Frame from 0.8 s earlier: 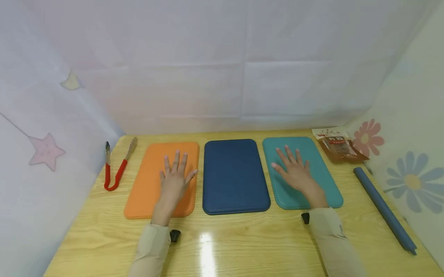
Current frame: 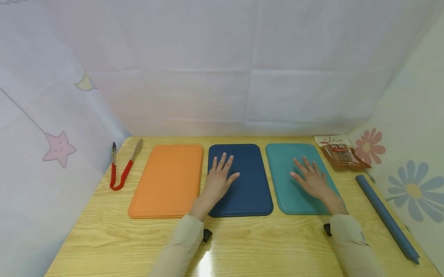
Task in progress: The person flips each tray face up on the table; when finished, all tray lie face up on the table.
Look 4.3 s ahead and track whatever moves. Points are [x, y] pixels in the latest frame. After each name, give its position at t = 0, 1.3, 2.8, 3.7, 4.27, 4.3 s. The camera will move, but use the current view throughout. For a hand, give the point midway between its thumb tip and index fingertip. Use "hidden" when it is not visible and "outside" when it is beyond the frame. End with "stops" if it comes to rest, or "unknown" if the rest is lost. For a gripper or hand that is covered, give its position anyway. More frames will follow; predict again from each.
teal plastic tray: [301, 178] [301, 178] [308, 176] [312, 173] [312, 168] [311, 168]
left hand: [230, 165] [275, 179] [280, 184] [292, 193] [295, 201] [296, 201]
right hand: [287, 167] [309, 173] [326, 164] [329, 149] [325, 141] [324, 141]

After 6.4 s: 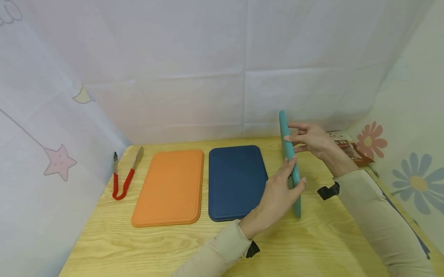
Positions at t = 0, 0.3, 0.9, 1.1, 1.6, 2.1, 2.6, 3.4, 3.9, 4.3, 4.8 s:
teal plastic tray: [291, 160] [286, 162] [287, 165] [291, 167] [298, 174] [304, 176] [309, 177] stops
left hand: [295, 166] [287, 167] [272, 162] [272, 159] [269, 157] [270, 164] [272, 172] [273, 179] [272, 183] [273, 183] [259, 175]
right hand: [281, 130] [289, 141] [297, 176] [299, 178] [310, 181] [320, 178] [328, 176] [329, 173] [329, 174] [330, 171] [298, 164]

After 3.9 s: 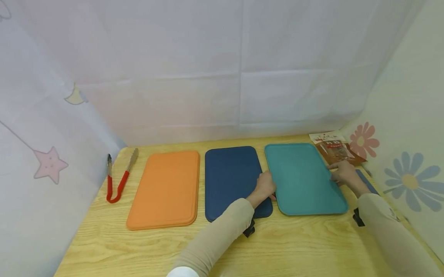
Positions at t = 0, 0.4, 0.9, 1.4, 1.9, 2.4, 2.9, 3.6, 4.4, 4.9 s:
dark blue plastic tray: [237, 183] [237, 183] [237, 183] [237, 183] [238, 183] [238, 182] [237, 180] [240, 177] [241, 173] [238, 169]
left hand: [268, 183] [270, 183] [256, 175] [212, 182] [210, 184] [211, 185] [209, 183] [220, 205] [226, 209] [227, 208]
right hand: [324, 174] [324, 171] [294, 165] [258, 168] [250, 172] [254, 170] [256, 163] [256, 153] [248, 141] [239, 136]

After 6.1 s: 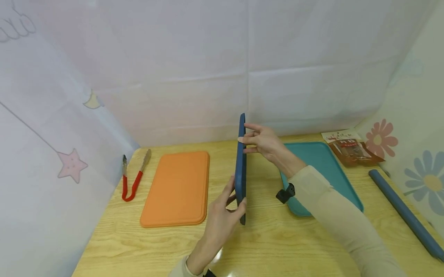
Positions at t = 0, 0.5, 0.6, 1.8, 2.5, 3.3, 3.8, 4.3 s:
dark blue plastic tray: [241, 167] [238, 171] [235, 172] [242, 182] [245, 183] stops
left hand: [234, 186] [222, 183] [217, 183] [204, 169] [209, 179] [212, 182] [175, 174] [156, 182]
right hand: [235, 131] [235, 144] [240, 151] [263, 176] [268, 172] [268, 172] [232, 168] [195, 175]

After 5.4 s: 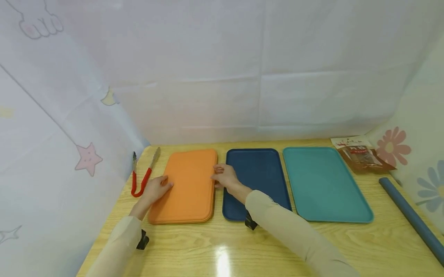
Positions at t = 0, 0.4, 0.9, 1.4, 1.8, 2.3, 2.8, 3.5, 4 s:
orange plastic tray: [185, 186] [187, 185] [188, 181] [191, 175] [194, 172] [192, 174] [183, 177] [173, 181] [182, 183]
left hand: [164, 179] [167, 178] [168, 191] [171, 204] [174, 202] [179, 197] [166, 194] [131, 188] [142, 172]
right hand: [206, 171] [206, 165] [205, 155] [203, 148] [202, 143] [195, 142] [194, 151] [199, 184] [207, 186]

